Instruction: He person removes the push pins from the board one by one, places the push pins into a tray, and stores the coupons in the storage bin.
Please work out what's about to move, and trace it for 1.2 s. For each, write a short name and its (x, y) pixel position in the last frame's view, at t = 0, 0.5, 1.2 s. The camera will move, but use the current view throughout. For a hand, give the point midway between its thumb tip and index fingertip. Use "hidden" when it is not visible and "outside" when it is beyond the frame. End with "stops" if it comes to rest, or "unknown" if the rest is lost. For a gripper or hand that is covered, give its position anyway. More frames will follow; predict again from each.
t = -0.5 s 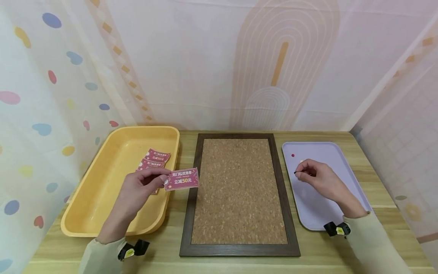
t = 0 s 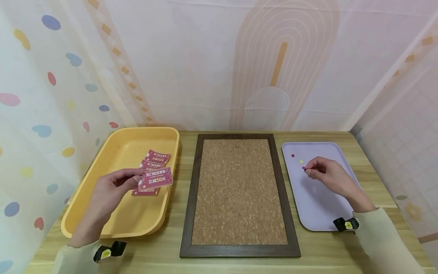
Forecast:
pink coupon: (155, 179) (143, 185) (141, 172)
left hand: (134, 174) (123, 177) (120, 163)

